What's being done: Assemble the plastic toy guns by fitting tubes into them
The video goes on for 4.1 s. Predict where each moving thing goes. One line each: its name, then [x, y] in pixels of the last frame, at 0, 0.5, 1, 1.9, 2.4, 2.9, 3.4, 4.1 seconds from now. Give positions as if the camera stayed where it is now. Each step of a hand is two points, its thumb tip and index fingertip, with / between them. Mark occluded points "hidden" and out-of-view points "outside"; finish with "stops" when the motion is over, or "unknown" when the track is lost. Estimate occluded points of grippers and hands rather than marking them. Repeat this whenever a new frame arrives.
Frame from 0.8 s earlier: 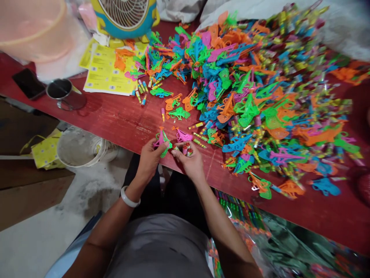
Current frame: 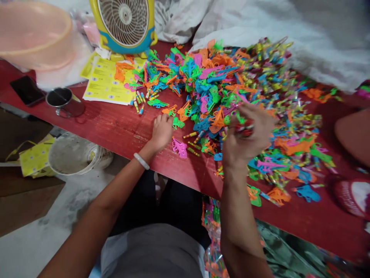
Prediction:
green toy gun: [178, 123] [163, 131] [154, 146] [154, 152] [262, 80] hidden hidden hidden
orange and green toy gun: [169, 111] [169, 111] [169, 111] [169, 111] [169, 111] [163, 122] [160, 142] [164, 153]
bunch of small shiny tubes: [245, 130] [177, 135] [173, 149] [166, 159] [273, 99] [177, 140] [173, 156] [181, 154]
left hand: [172, 125]/[175, 121] [158, 132]/[159, 126] [157, 140]/[155, 141] [160, 147]/[156, 145] [167, 115]/[166, 111] [171, 120]/[167, 124] [164, 143]/[164, 144] [171, 150]/[170, 147]
right hand: [234, 119]/[236, 108] [172, 133]/[167, 133] [160, 154]/[163, 146] [161, 161]/[154, 157] [266, 99]/[275, 82] [165, 137]/[166, 135] [167, 156]/[166, 156] [172, 152]/[168, 149]

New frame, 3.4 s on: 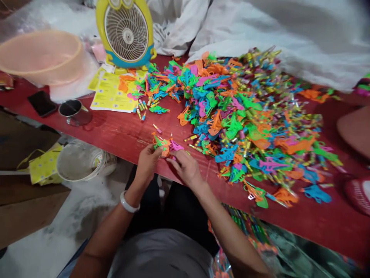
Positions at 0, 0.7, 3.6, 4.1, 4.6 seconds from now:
orange and green toy gun: [163, 145] [167, 156] hidden hidden hidden
bunch of small shiny tubes: [175, 158] [183, 157] hidden hidden [181, 159]
left hand: [167, 146]/[166, 147] [173, 152]/[172, 150] unknown

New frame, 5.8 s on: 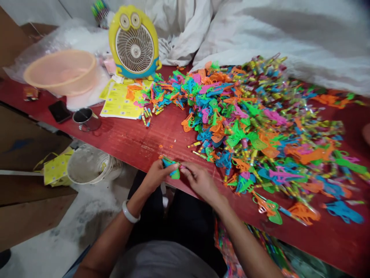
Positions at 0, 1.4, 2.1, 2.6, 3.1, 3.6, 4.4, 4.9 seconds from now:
green and blue toy gun: hidden hidden [161, 127] [159, 143] [165, 140] [161, 144] [164, 164] [164, 166]
yellow shiny tube: hidden [167, 125] [177, 143] [180, 147] [178, 142] [175, 149] [178, 162] [178, 161]
left hand: [179, 165]/[177, 170] [170, 101]/[170, 93] [156, 131]/[162, 125] [152, 147]/[151, 136] [147, 142]/[148, 138] [161, 149]/[161, 147] [167, 159]/[166, 159] [168, 160]/[166, 159]
right hand: [182, 167]/[177, 165] [170, 126]/[167, 125] [177, 143]/[177, 140] [177, 151]/[178, 154] [169, 141]/[172, 146] [166, 150]/[167, 153] [173, 161]/[177, 162] [175, 160]/[174, 159]

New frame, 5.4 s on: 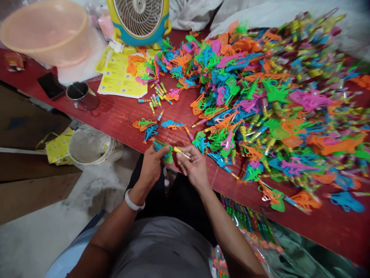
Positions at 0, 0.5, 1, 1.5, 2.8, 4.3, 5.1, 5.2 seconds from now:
blue and orange toy gun: [171, 124] [171, 124] [176, 126] [173, 136] [170, 149] hidden hidden hidden
orange and green toy gun: [143, 124] [143, 124] [143, 124] [143, 124] [143, 124] [142, 123] [158, 140] [160, 141]
left hand: [172, 146]/[167, 145] [176, 145]/[171, 147] [174, 128]/[173, 124] [180, 139]/[176, 137] [177, 146]/[172, 145] [149, 127]/[147, 118] [165, 140]/[162, 137] [167, 142]/[163, 139]
right hand: [177, 152]/[178, 153] [177, 157]/[175, 157] [218, 134]/[218, 117] [177, 142]/[176, 143] [176, 150]/[177, 149] [226, 115]/[233, 101] [168, 144]/[169, 141] [171, 146]/[171, 142]

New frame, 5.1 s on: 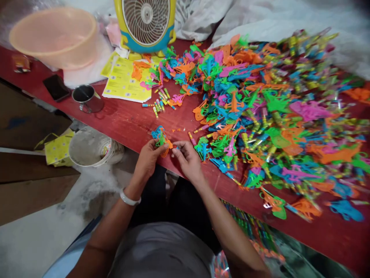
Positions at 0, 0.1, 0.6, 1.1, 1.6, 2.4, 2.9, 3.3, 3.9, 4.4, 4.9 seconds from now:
blue toy gun: [157, 134] [157, 134] [157, 134] [158, 134] [154, 135] [156, 138] [172, 153] [171, 151] [170, 152] [173, 154] [174, 158]
bunch of pink and yellow tubes: hidden hidden hidden [158, 107] [157, 106] [178, 130] [189, 161] [191, 159] [183, 164] [178, 168] [193, 160]
left hand: [170, 144]/[166, 141] [173, 147]/[167, 143] [172, 148]/[166, 148] [159, 135]/[152, 129] [155, 139]/[148, 131] [157, 141]/[154, 137] [168, 147]/[169, 149] [173, 148]/[170, 149] [173, 148]/[172, 147] [173, 150]/[173, 146] [179, 155]/[175, 155]
right hand: [173, 149]/[173, 146] [175, 151]/[175, 147] [173, 153]/[171, 153] [230, 124]/[230, 115] [157, 103]/[161, 100] [166, 131]/[170, 130] [178, 155]/[182, 160] [176, 156]/[181, 161] [179, 160]/[175, 160] [179, 166]/[171, 163] [178, 161]/[183, 161]

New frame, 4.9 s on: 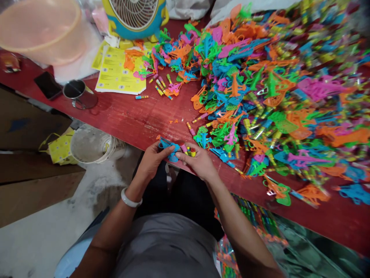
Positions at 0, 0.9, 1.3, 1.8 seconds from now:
blue toy gun: [171, 150] [167, 149] [204, 123] hidden
bunch of pink and yellow tubes: [189, 151] [187, 152] [228, 130] [240, 108]
left hand: [175, 147]/[172, 147] [173, 144]/[169, 146] [181, 119]/[182, 120] [176, 94]/[175, 87]
right hand: [174, 153]/[180, 153] [176, 151]/[176, 150] [220, 126]/[219, 121] [223, 112]/[223, 106]

